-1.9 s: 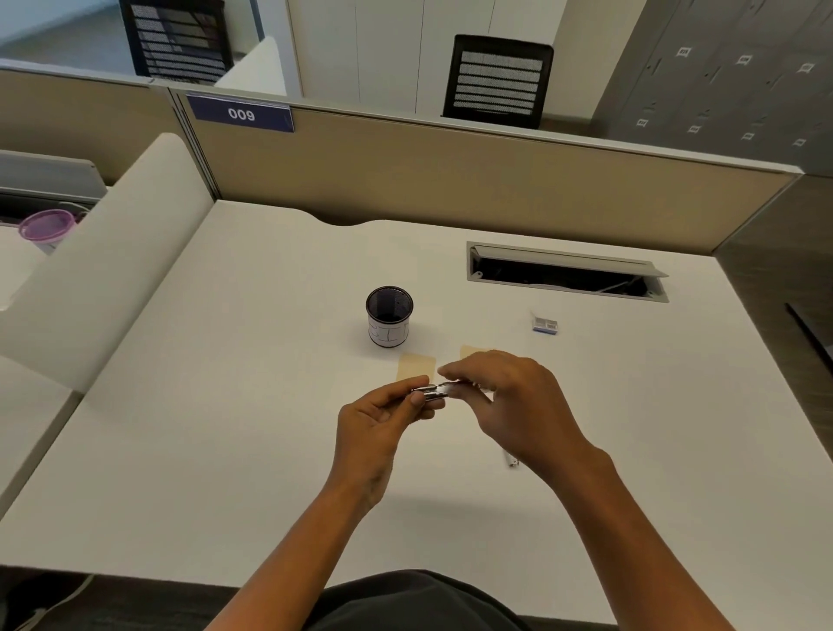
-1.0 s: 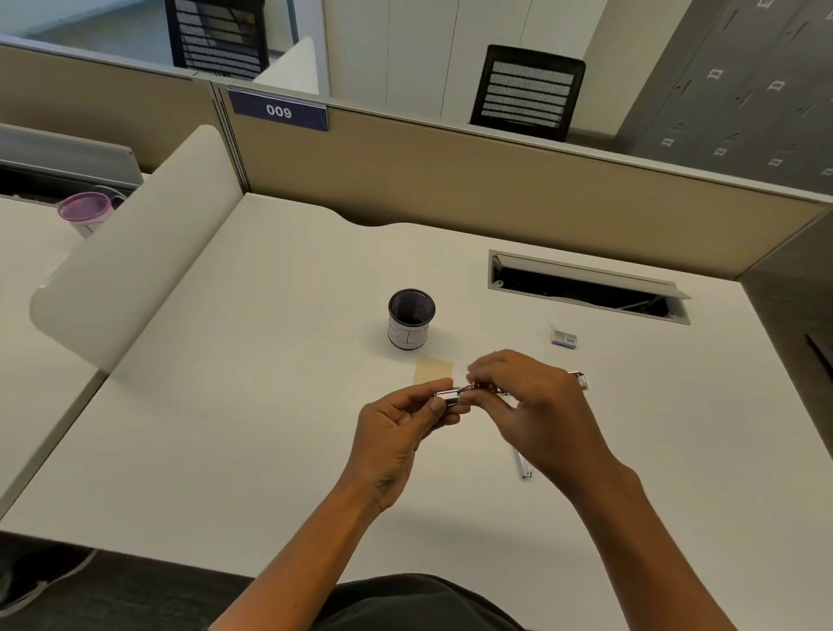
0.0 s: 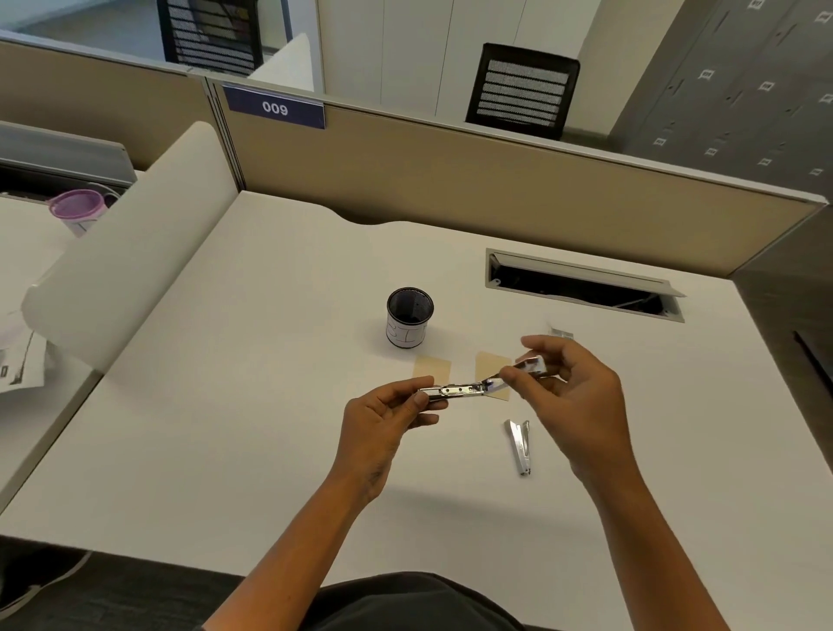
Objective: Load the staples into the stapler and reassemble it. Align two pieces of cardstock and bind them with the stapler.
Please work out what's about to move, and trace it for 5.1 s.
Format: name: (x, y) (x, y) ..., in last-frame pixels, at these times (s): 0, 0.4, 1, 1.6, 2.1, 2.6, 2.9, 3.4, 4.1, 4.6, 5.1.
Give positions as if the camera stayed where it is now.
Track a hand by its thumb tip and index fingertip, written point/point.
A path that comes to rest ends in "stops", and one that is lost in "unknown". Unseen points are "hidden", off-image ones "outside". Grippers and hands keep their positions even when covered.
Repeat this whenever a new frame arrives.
small silver stapler: (482, 386) (442, 403) (469, 410) (461, 399) (461, 397) (462, 393) (482, 402) (514, 406) (516, 425) stops
tan piece of cardstock: (431, 371) (431, 371) (431, 371) (431, 371) (431, 371) (431, 371) (431, 371) (431, 371) (442, 361) (445, 362) (454, 364)
left hand: (424, 394)/(428, 377) (438, 394)/(445, 379) (444, 406)/(449, 374) (445, 411)/(449, 369) (446, 407)/(450, 372) (447, 402)/(454, 371) (433, 399)/(420, 364) (431, 382)/(405, 371) (441, 390)/(414, 370) (440, 392)/(417, 363) (440, 386)/(424, 370)
right hand: (506, 373)/(524, 343) (445, 409)/(437, 387) (458, 426)/(465, 380) (461, 410)/(461, 381) (464, 406)/(465, 384) (462, 402)/(463, 379) (468, 410)/(476, 389) (503, 409)/(503, 396) (497, 424)/(495, 414) stops

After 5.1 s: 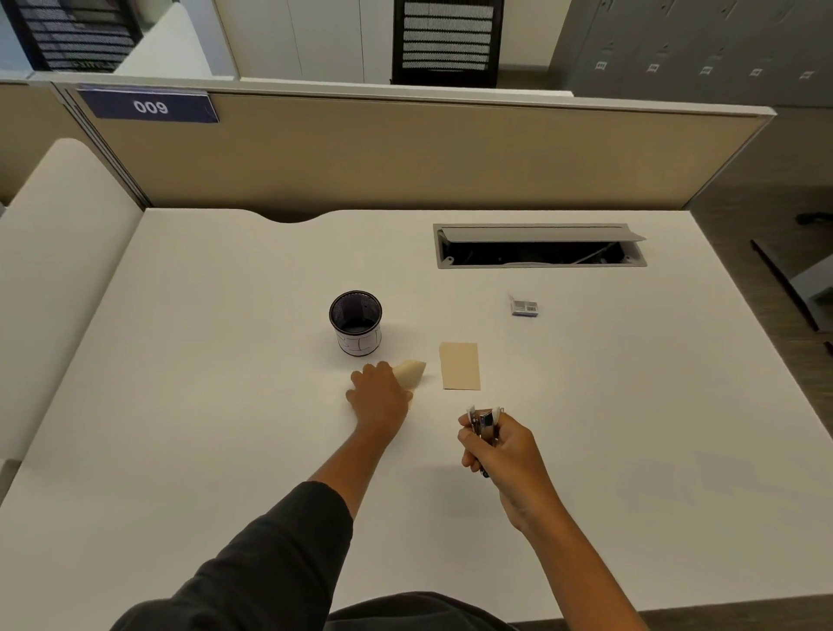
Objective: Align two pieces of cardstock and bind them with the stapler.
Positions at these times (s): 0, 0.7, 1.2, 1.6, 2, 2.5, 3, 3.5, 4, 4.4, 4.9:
small silver stapler: (484, 428) (480, 410) (478, 415) (474, 413) (455, 411) (470, 405) (474, 409) (434, 447) (401, 448) (406, 441) (410, 445)
tan piece of cardstock: (409, 375) (403, 412) (403, 448) (402, 454) (398, 450) (385, 488) (376, 495) (326, 469) (324, 482) (319, 519) (330, 535)
left hand: (404, 390)/(385, 377) (416, 408)/(395, 379) (421, 424)/(414, 385) (400, 412)/(401, 378) (394, 406)/(400, 386) (393, 398)/(396, 393) (380, 387)/(394, 388) (347, 381)/(346, 375) (358, 384)/(356, 374) (367, 397)/(366, 385) (373, 407)/(372, 396)
right hand: (463, 431)/(462, 422) (435, 408)/(443, 388) (436, 418)/(439, 391) (431, 416)/(433, 392) (425, 412)/(428, 396) (422, 407)/(431, 402) (427, 394)/(431, 392) (438, 406)/(410, 426) (400, 420)/(383, 419) (400, 409)/(389, 410) (398, 415)/(390, 412)

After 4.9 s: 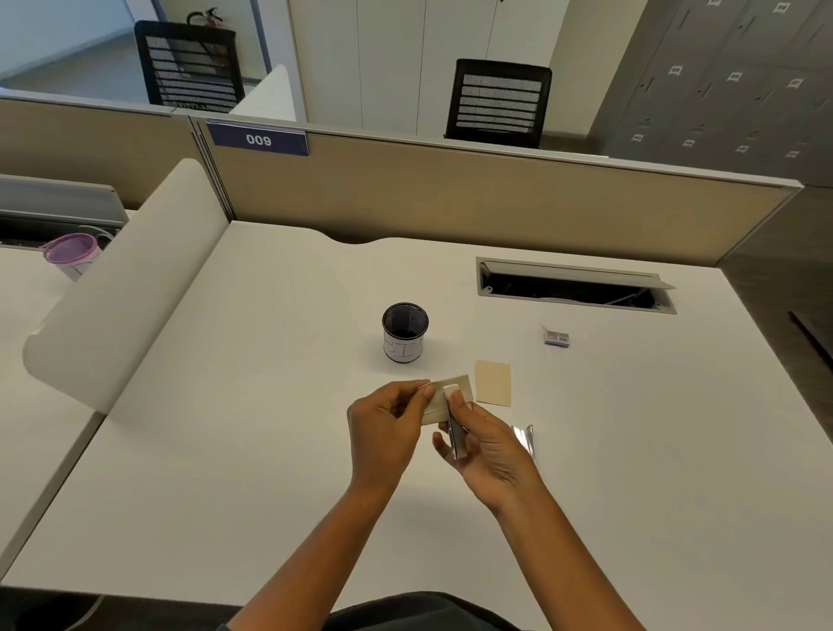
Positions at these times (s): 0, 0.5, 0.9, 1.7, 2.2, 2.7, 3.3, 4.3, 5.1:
small silver stapler: (456, 424) (456, 436) (462, 436) (459, 429) (454, 457) (448, 459) (453, 469) stops
tan piece of cardstock: (444, 398) (440, 398) (445, 398) (418, 390) (406, 405) (399, 398) (404, 388) (408, 311) (405, 312)
left hand: (425, 391)/(425, 381) (454, 386)/(455, 386) (457, 386)/(460, 385) (399, 373)/(415, 382) (405, 400)/(398, 392) (395, 397)/(385, 383) (404, 389)/(387, 372) (412, 302)/(417, 296) (403, 292)/(402, 289)
right hand: (448, 397)/(439, 398) (446, 398)/(436, 400) (448, 401)/(444, 409) (451, 403)/(437, 407) (436, 463)/(447, 448) (438, 461)/(449, 457) (438, 435)/(460, 431) (426, 297)/(422, 291) (415, 296)/(411, 294)

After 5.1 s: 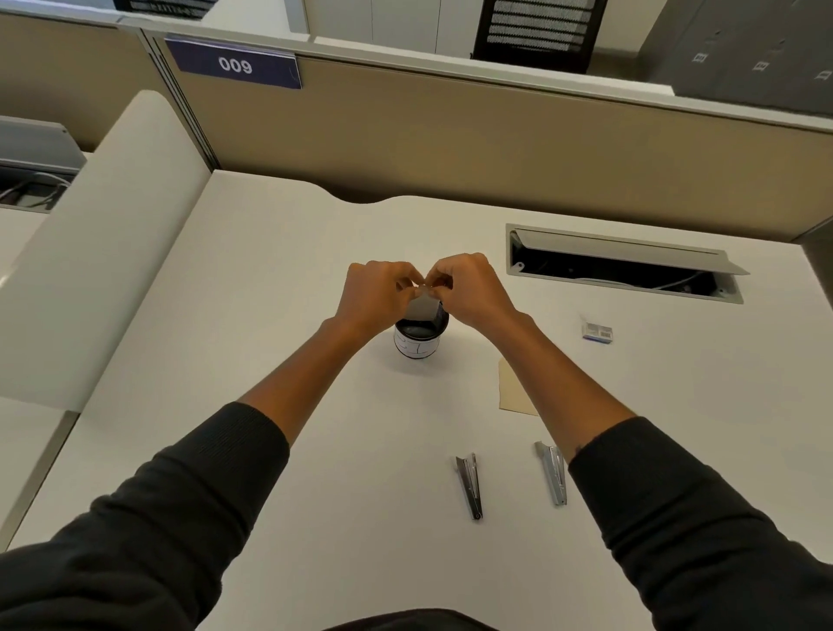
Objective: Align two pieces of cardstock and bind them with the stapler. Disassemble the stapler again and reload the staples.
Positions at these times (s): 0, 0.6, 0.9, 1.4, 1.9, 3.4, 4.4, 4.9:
small silver stapler: (553, 474) (553, 474) (553, 474) (553, 474) (553, 474) (511, 461) (504, 449) (489, 437)
tan piece of cardstock: (422, 307) (417, 317) (419, 315) (425, 315) (420, 332) stops
left hand: (420, 285)/(419, 279) (402, 306)/(410, 300) (400, 303)/(411, 301) (409, 299)/(417, 295) (399, 312)/(399, 296) (487, 446)/(490, 431) (490, 452)/(494, 435) (432, 413)/(437, 399)
right hand: (435, 290)/(430, 285) (439, 307)/(423, 307) (439, 307)/(423, 307) (456, 297)/(446, 297) (562, 420)/(568, 413) (491, 473)/(512, 436) (502, 460)/(496, 446) (555, 434)/(544, 431)

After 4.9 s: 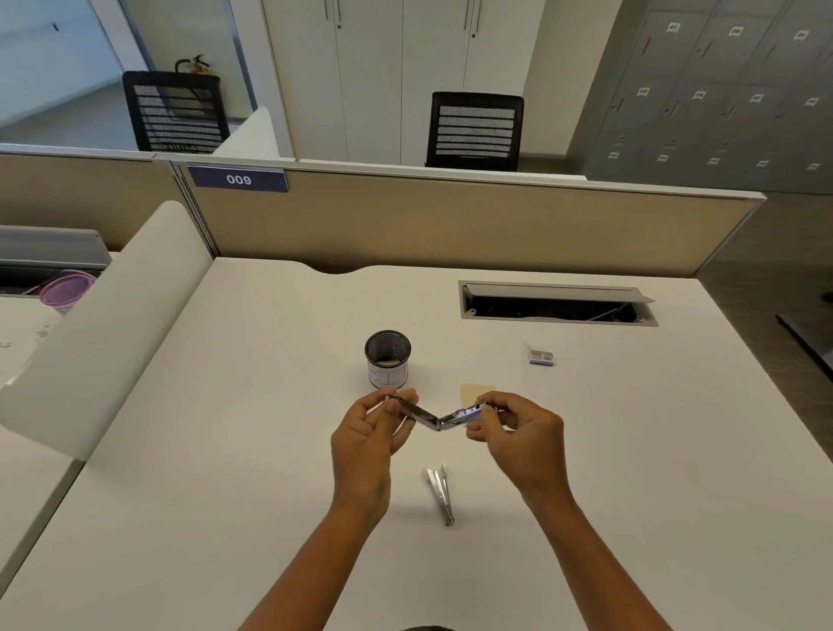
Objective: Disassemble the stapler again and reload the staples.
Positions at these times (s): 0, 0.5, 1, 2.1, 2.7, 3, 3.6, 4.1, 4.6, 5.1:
small silver stapler: (439, 420) (431, 406) (434, 414) (475, 442) (452, 425) (400, 396) (401, 406) (408, 407) (405, 403) (404, 401)
left hand: (390, 402)/(395, 394) (370, 395)/(380, 385) (377, 397)/(386, 388) (418, 405)/(421, 386) (402, 390)/(410, 374) (398, 393)/(406, 381) (392, 405)/(397, 391) (381, 401)/(390, 390) (374, 396)/(380, 385) (376, 386)/(384, 373)
right hand: (487, 410)/(477, 406) (486, 423)/(484, 414) (473, 419)/(470, 417) (436, 396)/(427, 382) (420, 397)/(420, 394) (411, 395)/(409, 388) (415, 389)/(419, 400) (427, 395)/(415, 398) (423, 399)/(428, 402) (422, 396)/(417, 395)

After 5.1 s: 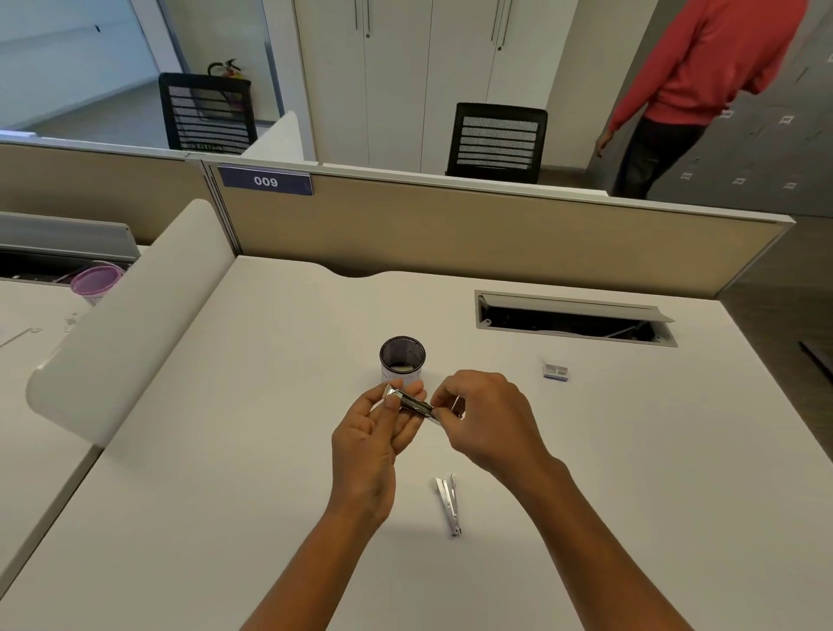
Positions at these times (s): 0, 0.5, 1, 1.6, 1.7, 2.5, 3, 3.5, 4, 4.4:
small silver stapler: (420, 409) (421, 405) (418, 404) (437, 434) (442, 439) (455, 459) (456, 470) (459, 475) (445, 464) (427, 458)
left hand: (392, 392)/(401, 379) (389, 384)/(398, 368) (388, 384)/(397, 367) (390, 396)/(400, 383) (391, 400)/(399, 387) (404, 411)/(413, 403) (412, 417)/(421, 413) (415, 420)/(425, 418) (398, 414)/(409, 415) (379, 417)/(388, 417)
right hand: (438, 404)/(433, 403) (435, 403)/(431, 401) (430, 406)/(416, 386) (427, 419)/(415, 413) (425, 422)/(413, 414) (439, 436)/(427, 429) (456, 451)/(441, 443) (460, 453)/(447, 446) (451, 409)/(445, 408) (423, 347)/(415, 343)

